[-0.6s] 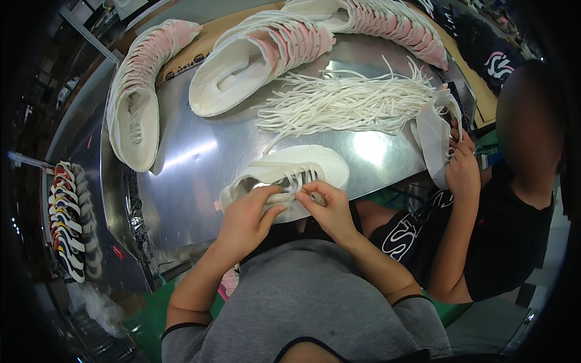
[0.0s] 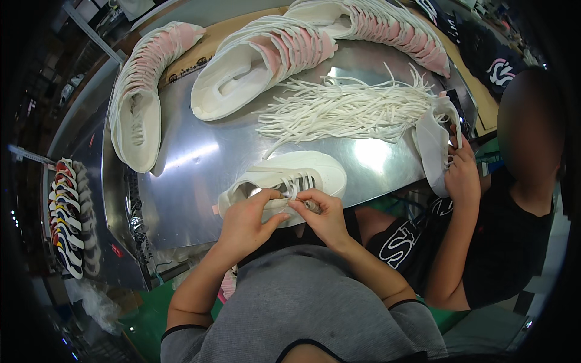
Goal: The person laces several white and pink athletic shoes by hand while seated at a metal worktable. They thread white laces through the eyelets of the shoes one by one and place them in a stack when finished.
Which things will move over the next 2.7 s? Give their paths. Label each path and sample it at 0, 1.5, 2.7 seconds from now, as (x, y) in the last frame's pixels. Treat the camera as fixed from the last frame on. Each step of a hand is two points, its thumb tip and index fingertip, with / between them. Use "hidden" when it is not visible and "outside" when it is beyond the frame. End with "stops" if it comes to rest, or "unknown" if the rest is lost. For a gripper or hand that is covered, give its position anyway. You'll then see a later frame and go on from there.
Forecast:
white laced shoe upper: (283, 185) (278, 200) (266, 198)
left hand: (285, 214)/(276, 200) (270, 225)/(268, 214) (235, 216)/(240, 198)
right hand: (291, 203)/(293, 201) (303, 177)/(305, 171) (297, 163)/(291, 163)

